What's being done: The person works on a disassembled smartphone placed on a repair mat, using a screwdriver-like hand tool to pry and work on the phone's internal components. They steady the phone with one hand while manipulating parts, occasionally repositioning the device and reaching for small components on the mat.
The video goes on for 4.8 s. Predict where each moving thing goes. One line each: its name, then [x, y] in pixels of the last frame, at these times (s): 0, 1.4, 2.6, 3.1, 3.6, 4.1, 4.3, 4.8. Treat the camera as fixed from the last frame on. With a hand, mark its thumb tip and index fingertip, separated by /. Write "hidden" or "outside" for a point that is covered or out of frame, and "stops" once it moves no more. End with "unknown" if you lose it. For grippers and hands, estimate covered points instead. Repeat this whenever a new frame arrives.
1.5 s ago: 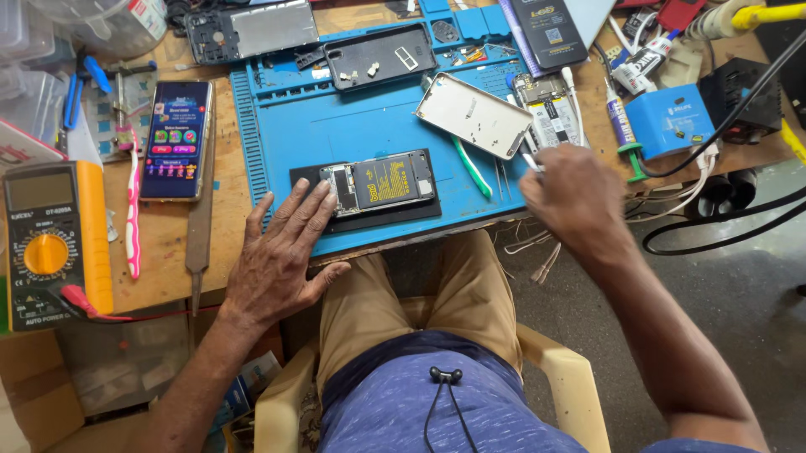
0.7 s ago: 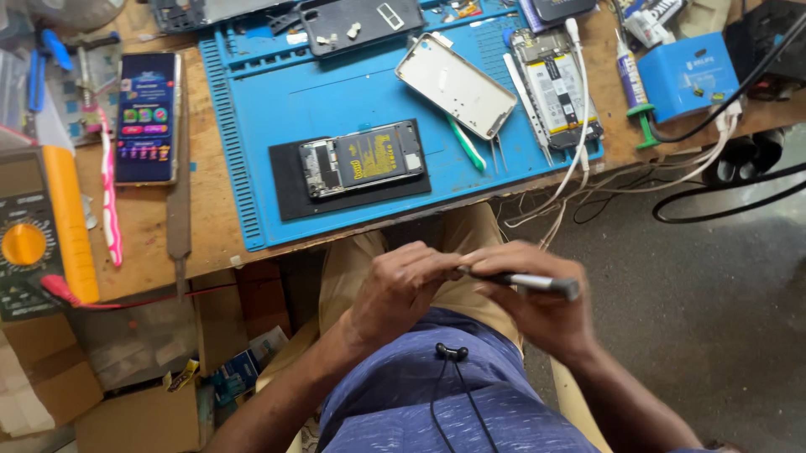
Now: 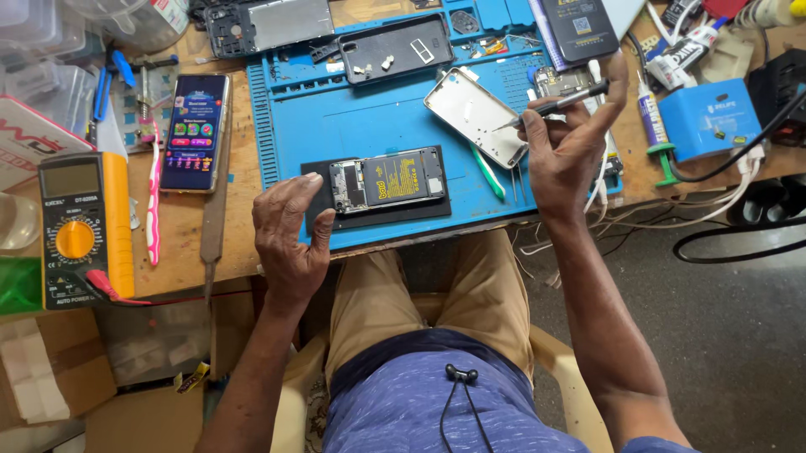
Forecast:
black and silver precision screwdriver: [557, 103] [394, 149] [369, 156] [386, 142] [386, 145] [387, 145] [384, 149] [379, 153]
left hand: [334, 211]/[320, 183] [324, 213]/[325, 194] [352, 219]/[330, 181] [344, 195]/[335, 185] [348, 199]/[337, 185] [351, 198]/[337, 194] stops
right hand: [532, 117]/[625, 75] [386, 164]/[424, 112] [365, 171]/[383, 118] [379, 160]/[418, 95] [376, 161]/[421, 101] [375, 165]/[423, 101] [369, 165]/[418, 107] [368, 166]/[410, 111]

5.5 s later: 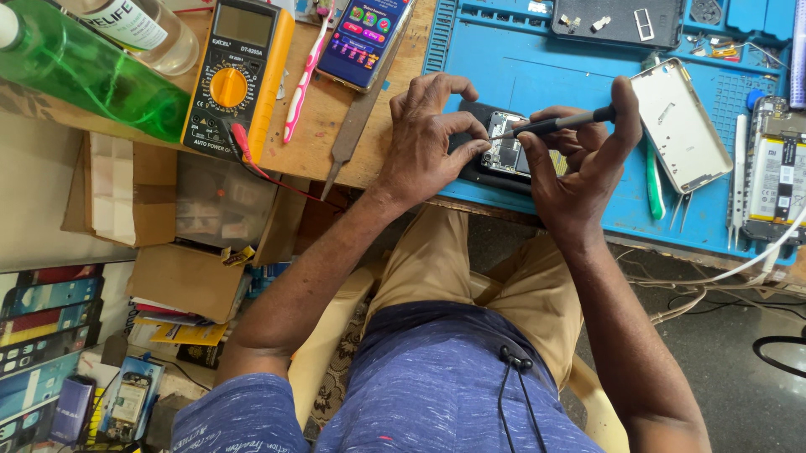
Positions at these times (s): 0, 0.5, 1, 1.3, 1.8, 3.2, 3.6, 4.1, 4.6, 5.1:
black and silver precision screwdriver: [558, 123] [553, 119] [516, 92] [509, 94] [507, 97] [506, 102] [601, 117] [756, 148] [745, 144] [572, 90]
opened smartphone with yellow-printed black battery: [524, 148] [521, 146] [521, 146] [521, 147] [523, 155] [517, 161] [531, 156] [539, 155] stops
left hand: [490, 155]/[480, 146] [489, 174]/[493, 120] [496, 179]/[499, 87] [495, 175]/[488, 77] [491, 176]/[484, 80] [484, 179]/[479, 92] [479, 180]/[483, 107] [480, 182]/[483, 95] [482, 182]/[482, 97] [484, 182]/[484, 129]
right hand: [528, 132]/[625, 91] [526, 129]/[610, 90] [506, 109]/[519, 50] [492, 110]/[498, 60] [491, 120]/[496, 56] [483, 121]/[499, 51] [573, 127]/[664, 80] [731, 143]/outside [728, 156]/outside [562, 92]/[634, 45]

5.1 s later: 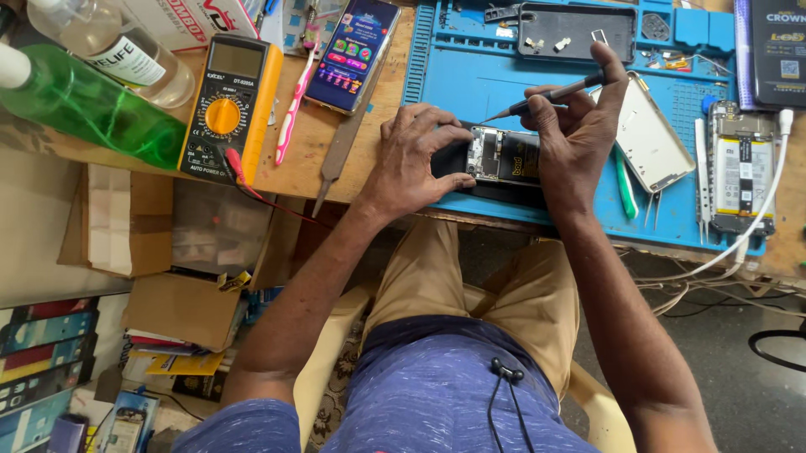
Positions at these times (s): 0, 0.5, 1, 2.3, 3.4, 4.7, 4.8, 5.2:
black and silver precision screwdriver: [544, 99] [538, 101] [532, 98] [483, 86] [494, 85] [561, 158] [549, 157] [545, 159]
opened smartphone with yellow-printed black battery: [519, 157] [518, 156] [515, 154] [513, 157] [501, 153] [518, 154] stops
left hand: [471, 189]/[467, 139] [472, 189]/[467, 143] [473, 187]/[468, 136] [474, 181]/[484, 152] [474, 180]/[477, 151] [461, 184]/[474, 134] stops
right hand: [535, 102]/[595, 56] [524, 104]/[581, 63] [512, 103]/[563, 57] [469, 96]/[471, 35] [477, 102]/[486, 36] [552, 159]/[623, 127] [539, 158]/[601, 124] [533, 159]/[592, 128]

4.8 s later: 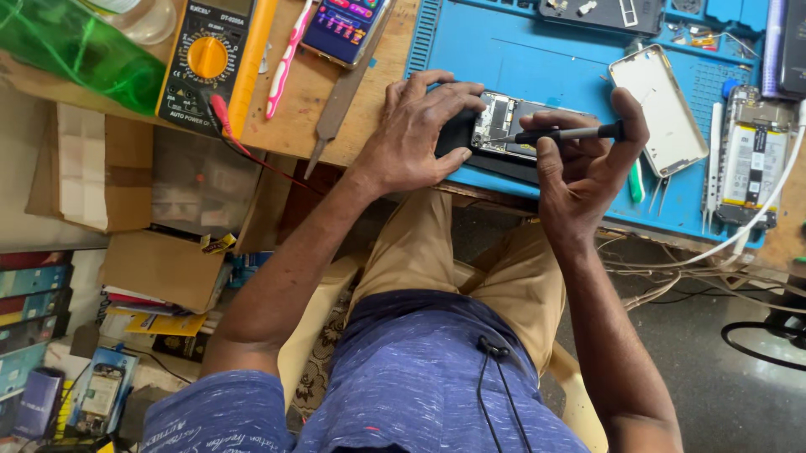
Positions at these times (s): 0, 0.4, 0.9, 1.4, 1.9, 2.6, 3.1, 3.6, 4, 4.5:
black and silver precision screwdriver: [558, 135] [554, 136] [553, 139] [514, 116] [501, 115] [501, 114] [499, 113] [546, 98] [748, 156] [743, 167]
left hand: [462, 157]/[480, 105] [462, 157]/[478, 107] [463, 158]/[480, 107] [465, 152]/[487, 107] [467, 149]/[481, 109] [470, 152]/[480, 108] [469, 152]/[485, 110] [468, 153]/[484, 107] [468, 154]/[478, 93] [465, 161]/[477, 89]
right hand: [547, 135]/[619, 102] [540, 135]/[608, 105] [538, 141]/[602, 112] [490, 130]/[516, 73] [486, 128]/[497, 72] [477, 129]/[488, 69] [478, 124]/[490, 62] [530, 101]/[577, 48] [759, 163]/outside [733, 159]/outside

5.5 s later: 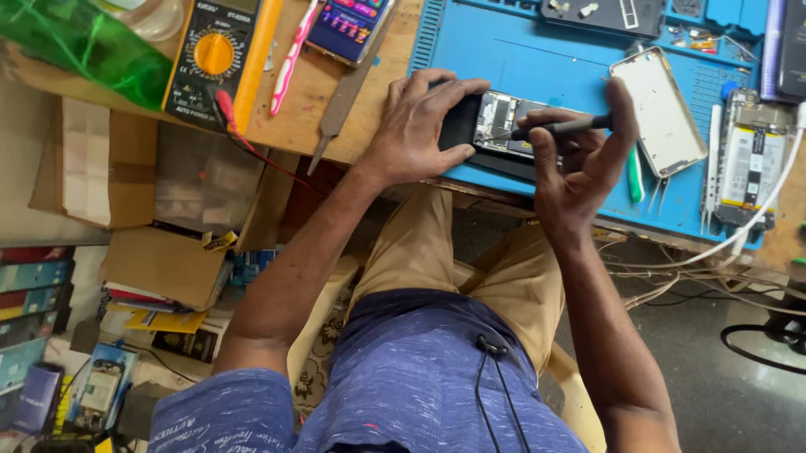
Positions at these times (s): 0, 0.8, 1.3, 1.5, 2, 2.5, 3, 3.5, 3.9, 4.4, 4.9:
black and silver precision screwdriver: [554, 128] [544, 128] [546, 123] [546, 125] [487, 105] [495, 102] [492, 105] [493, 101] [497, 101] [755, 143] [771, 153]
left hand: [468, 156]/[484, 82] [471, 157]/[486, 84] [471, 158]/[486, 84] [471, 157]/[486, 83] [470, 154]/[486, 107] [469, 158]/[486, 104] [466, 155]/[483, 106] [467, 153]/[485, 106] [467, 154]/[485, 99] [476, 166]/[499, 122] [489, 177]/[503, 131]
right hand: [541, 129]/[622, 93] [528, 128]/[598, 92] [527, 125]/[604, 87] [528, 125]/[602, 88] [476, 123]/[473, 70] [474, 116]/[478, 62] [471, 114]/[477, 51] [480, 135]/[469, 74] [477, 128]/[482, 64] [741, 149]/outside [770, 157]/outside

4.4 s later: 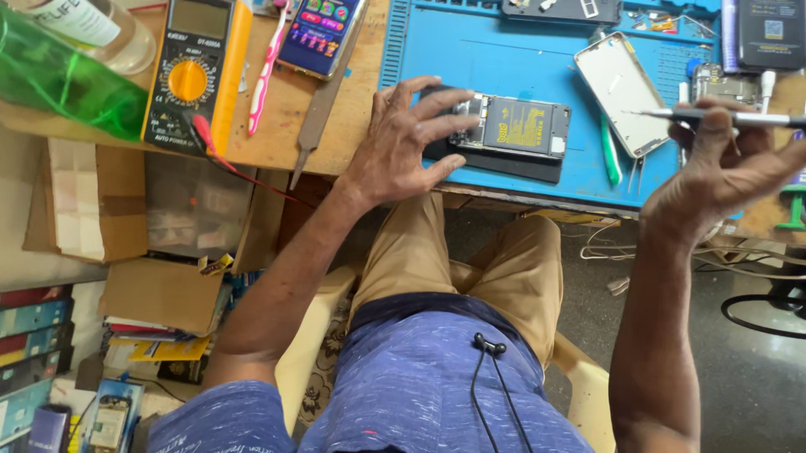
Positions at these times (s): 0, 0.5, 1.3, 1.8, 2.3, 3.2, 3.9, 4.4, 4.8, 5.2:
black and silver precision screwdriver: [723, 118] [739, 127] [755, 102] [711, 108] [701, 106] [549, 118] [545, 112] [543, 116] [536, 117] [535, 119]
left hand: [455, 166]/[472, 121] [468, 175]/[477, 130] [461, 170]/[465, 117] [458, 176]/[466, 121] [458, 176]/[464, 122] [456, 167]/[467, 136] stops
right hand: [710, 125]/outside [738, 131]/outside [752, 102]/outside [706, 104]/[797, 90] [696, 99]/[789, 83] [541, 121]/[612, 82] [539, 112]/[603, 73] [535, 117]/[599, 79] [526, 120]/[582, 83] [526, 123]/[582, 86]

